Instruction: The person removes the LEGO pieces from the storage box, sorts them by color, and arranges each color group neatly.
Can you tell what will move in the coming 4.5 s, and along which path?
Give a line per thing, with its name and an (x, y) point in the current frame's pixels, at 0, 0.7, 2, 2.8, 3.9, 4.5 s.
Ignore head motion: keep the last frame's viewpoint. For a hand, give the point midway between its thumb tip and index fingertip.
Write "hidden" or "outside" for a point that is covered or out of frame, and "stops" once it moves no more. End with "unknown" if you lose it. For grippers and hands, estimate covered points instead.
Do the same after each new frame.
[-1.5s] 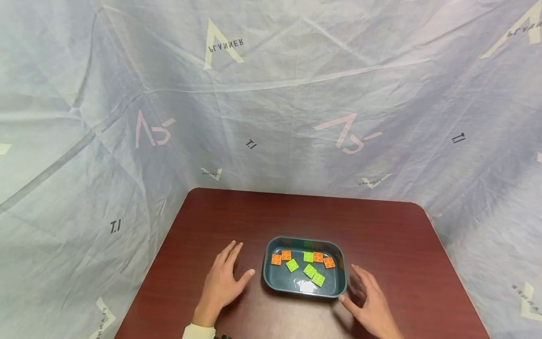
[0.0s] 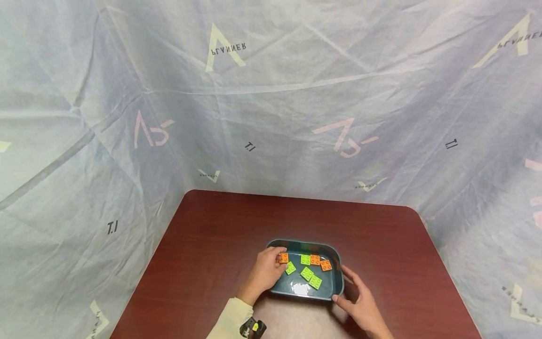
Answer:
orange LEGO piece: (284, 258) (284, 258) (292, 260) (295, 257) (287, 244) (271, 240)
left hand: (287, 258) (288, 254) (294, 260) (301, 257) (287, 243) (273, 241)

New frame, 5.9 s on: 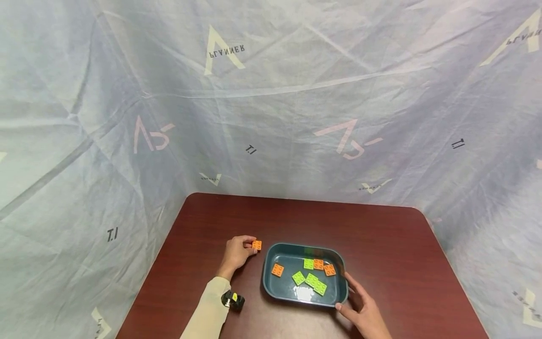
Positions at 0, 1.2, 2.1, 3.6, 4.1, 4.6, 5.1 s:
left hand: (257, 245) (256, 243) (265, 238) (303, 277) stops

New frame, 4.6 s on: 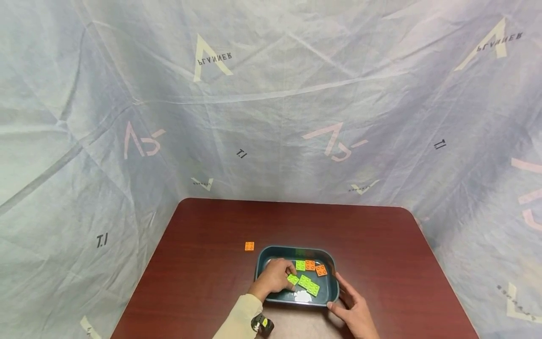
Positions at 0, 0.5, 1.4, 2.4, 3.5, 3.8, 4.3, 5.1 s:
green LEGO piece: (293, 280) (293, 276) (293, 269) (269, 254) (248, 259) stops
left hand: (297, 284) (297, 280) (296, 273) (271, 255) (248, 260) stops

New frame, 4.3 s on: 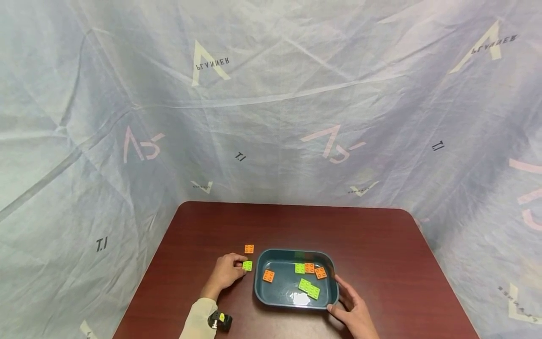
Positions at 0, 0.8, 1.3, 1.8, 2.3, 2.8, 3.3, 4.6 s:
orange LEGO piece: (268, 276) (268, 276) (268, 276) (268, 276) (268, 276) hidden hidden (284, 279)
left hand: (248, 266) (247, 266) (247, 256) (256, 252) (277, 266) (281, 273) (278, 270) (289, 278)

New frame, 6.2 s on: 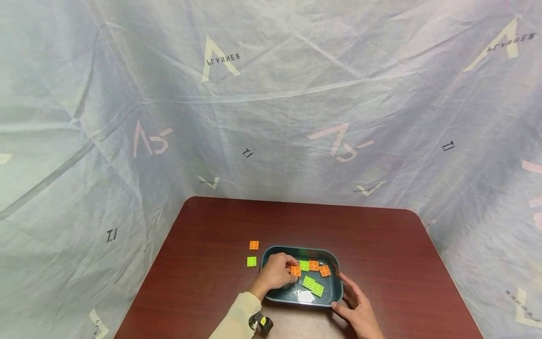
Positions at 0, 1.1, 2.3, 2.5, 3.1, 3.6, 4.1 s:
orange LEGO piece: (296, 270) (276, 255) (246, 242) (245, 243) stops
left hand: (299, 274) (278, 257) (246, 243) (245, 244) stops

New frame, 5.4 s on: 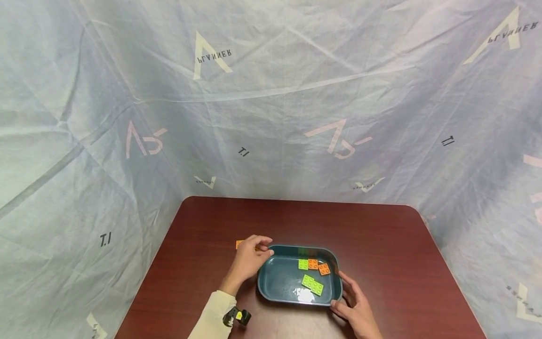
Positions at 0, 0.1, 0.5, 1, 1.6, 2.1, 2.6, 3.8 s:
green LEGO piece: (307, 281) (307, 281) (307, 281) (307, 281) (308, 282) (308, 282) (308, 280) (287, 267)
left hand: (273, 248) (277, 250) (293, 263) (307, 279) (310, 284) (311, 283) (310, 282) (289, 269)

